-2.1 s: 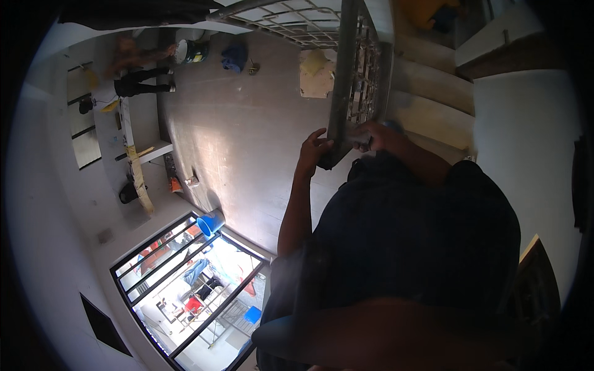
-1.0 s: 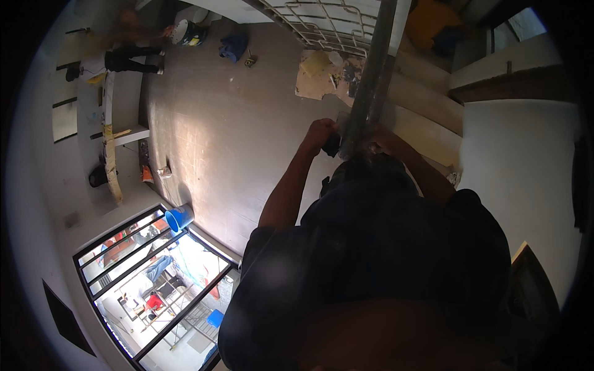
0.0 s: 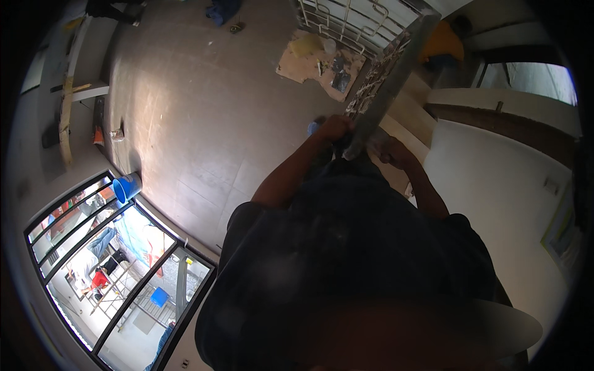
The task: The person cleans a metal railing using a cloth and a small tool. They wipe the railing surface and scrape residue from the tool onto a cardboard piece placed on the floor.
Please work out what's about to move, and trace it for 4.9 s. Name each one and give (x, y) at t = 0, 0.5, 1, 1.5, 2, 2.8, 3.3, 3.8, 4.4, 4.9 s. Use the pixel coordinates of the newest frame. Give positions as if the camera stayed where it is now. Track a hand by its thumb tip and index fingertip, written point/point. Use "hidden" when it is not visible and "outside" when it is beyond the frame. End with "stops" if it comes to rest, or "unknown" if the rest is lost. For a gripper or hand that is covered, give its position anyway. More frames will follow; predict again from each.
small dark cloth: (340, 147) (332, 142) (328, 137) (340, 139) (334, 140) (325, 133) (329, 139) (326, 137) (332, 136) (334, 111)
worn gray sandpaper piece: (377, 145) (351, 120) (349, 118) (375, 140) (371, 141) (367, 134) (373, 134) (360, 133) (352, 145) hidden
left hand: (347, 127)/(346, 130) (343, 125)/(344, 128) (341, 123)/(344, 126) (341, 124)/(344, 128) (342, 124)/(342, 128) (336, 119)/(338, 124) (342, 118)/(342, 125) (336, 121)/(335, 123) (334, 120)/(336, 119) (339, 108)/(336, 109)
right hand: (374, 138)/(368, 142) (371, 134)/(366, 138) (371, 136)/(368, 135) (369, 137)/(369, 140) (367, 142)/(368, 144) (363, 142)/(360, 140) (381, 143)/(376, 150) (356, 133)/(351, 130) (359, 139)/(361, 140) (364, 131)/(362, 125)

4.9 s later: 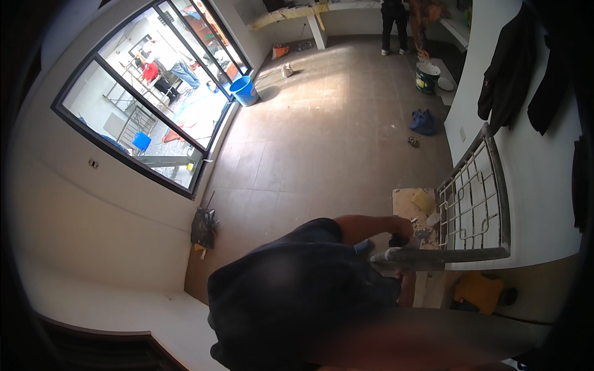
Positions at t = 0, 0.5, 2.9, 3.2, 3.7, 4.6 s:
left hand: (403, 242)/(400, 241) (409, 245)/(407, 245) (415, 247)/(413, 246) (409, 244)/(407, 242) (404, 246)/(403, 247) (408, 250)/(401, 249)

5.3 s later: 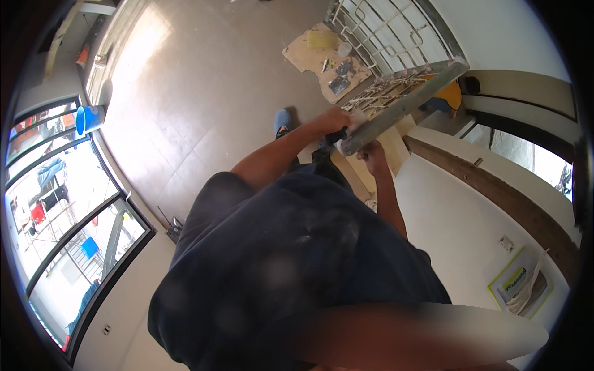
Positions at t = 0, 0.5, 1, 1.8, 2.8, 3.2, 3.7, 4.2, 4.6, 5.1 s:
small dark cloth: (335, 136) (342, 143) (336, 138) (329, 141) (311, 15) (309, 17) (290, 21) (311, 50) stops
worn gray sandpaper piece: (357, 119) (360, 121) (354, 121) (420, 149) outside outside (315, 29) (331, 44) (331, 51) (330, 51)
black sandpaper sheet with yellow backing: hidden hidden hidden hidden hidden (329, 18) (309, 31) (323, 51) (327, 53) (329, 50)
left hand: (354, 122)/(346, 127) (358, 123)/(348, 126) (356, 123)/(348, 123) (347, 124)/(350, 130) (324, 14)/(326, 10) (321, 7)/(327, 12) (297, 18)/(300, 18) (313, 48)/(316, 49) (317, 51)/(320, 53) (333, 49)/(334, 53)
right hand: (361, 146)/(360, 146) (359, 145)/(358, 145) (359, 146)/(359, 147) (423, 172)/(417, 175) (312, 25)/(323, 24) (333, 14)/(338, 24) (307, 32)/(317, 42) (328, 49)/(329, 52) (328, 55)/(332, 57) (325, 51)/(337, 58)

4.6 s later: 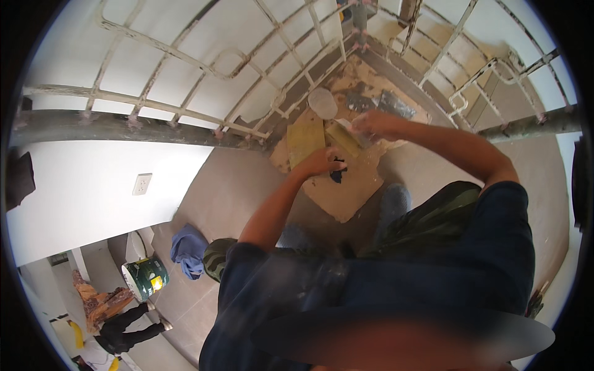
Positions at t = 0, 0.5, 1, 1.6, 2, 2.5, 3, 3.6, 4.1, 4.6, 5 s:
worn gray sandpaper piece: (351, 127) (349, 125) (358, 131) (366, 118) (368, 126) (371, 136) stops
black sandpaper sheet with yellow backing: (344, 139) (339, 134) (347, 138) (338, 124) (346, 106) (275, 78) (254, 139) (256, 143) (255, 138) (255, 141) (192, 113)
left hand: (339, 161)/(340, 154) (335, 127)/(341, 124) (344, 127)/(343, 125) (319, 115)/(323, 124) (327, 108)/(334, 112) (247, 85)/(254, 79) (234, 139)/(231, 127) (241, 145)/(235, 139) (234, 133)/(235, 125) (229, 133)/(232, 127) (161, 97)/(171, 95)
right hand: (352, 134)/(348, 128) (346, 142)/(352, 115) (353, 151)/(356, 120) (368, 126)/(370, 117) (357, 119)/(355, 103) (290, 57)/(266, 43) (261, 138)/(250, 109) (254, 138)/(253, 125) (257, 130)/(251, 115) (253, 128)/(248, 119) (184, 105)/(180, 75)

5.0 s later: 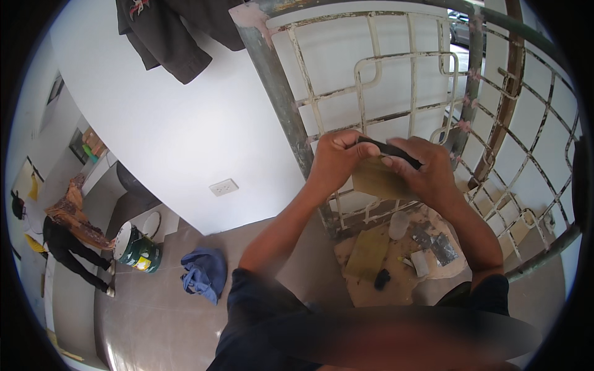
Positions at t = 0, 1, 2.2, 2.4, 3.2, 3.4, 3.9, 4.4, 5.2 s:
black sandpaper sheet with yellow backing: (383, 171) (306, 29) (421, 198) (416, 201) (412, 206) (412, 202) (414, 198) (403, 193) (405, 207)
left hand: (376, 149)/(372, 152) (275, 96)/(297, 91) (416, 184)/(420, 167) (412, 181)/(414, 166) (411, 187)/(413, 182) (414, 184)/(414, 181) (399, 175)/(402, 175) (395, 178)/(400, 167) (404, 189)/(404, 184)
right hand: (389, 164)/(391, 148) (301, 28)/(319, 26) (429, 182)/(428, 176) (427, 182)/(427, 172) (420, 189)/(421, 186) (420, 192)/(420, 187) (416, 199)/(417, 185) (411, 195)/(415, 181) (414, 195)/(418, 189)

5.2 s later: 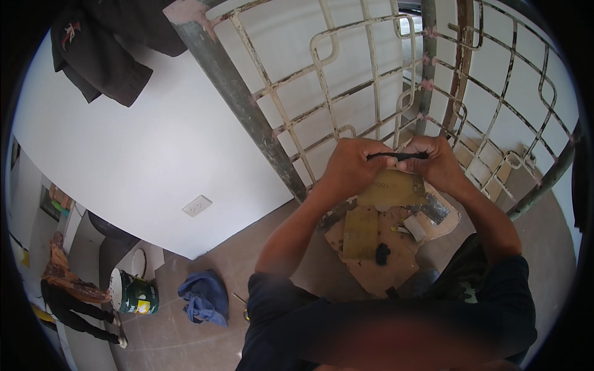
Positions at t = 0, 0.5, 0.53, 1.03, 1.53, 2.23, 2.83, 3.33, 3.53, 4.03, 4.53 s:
black sandpaper sheet with yellow backing: (394, 179) (392, 179) (392, 179) (400, 183) (394, 185) (392, 171) (393, 173) (396, 179) (392, 179) (390, 172) (396, 162)
left hand: (389, 160)/(386, 155) (384, 161)/(385, 152) (384, 161)/(384, 153) (394, 163)/(393, 163) (391, 170)/(388, 176) (381, 157)/(380, 151) (380, 155)/(378, 151) (385, 162)/(383, 156) (384, 161)/(380, 157) (381, 152)/(383, 150) (385, 157)/(382, 143)

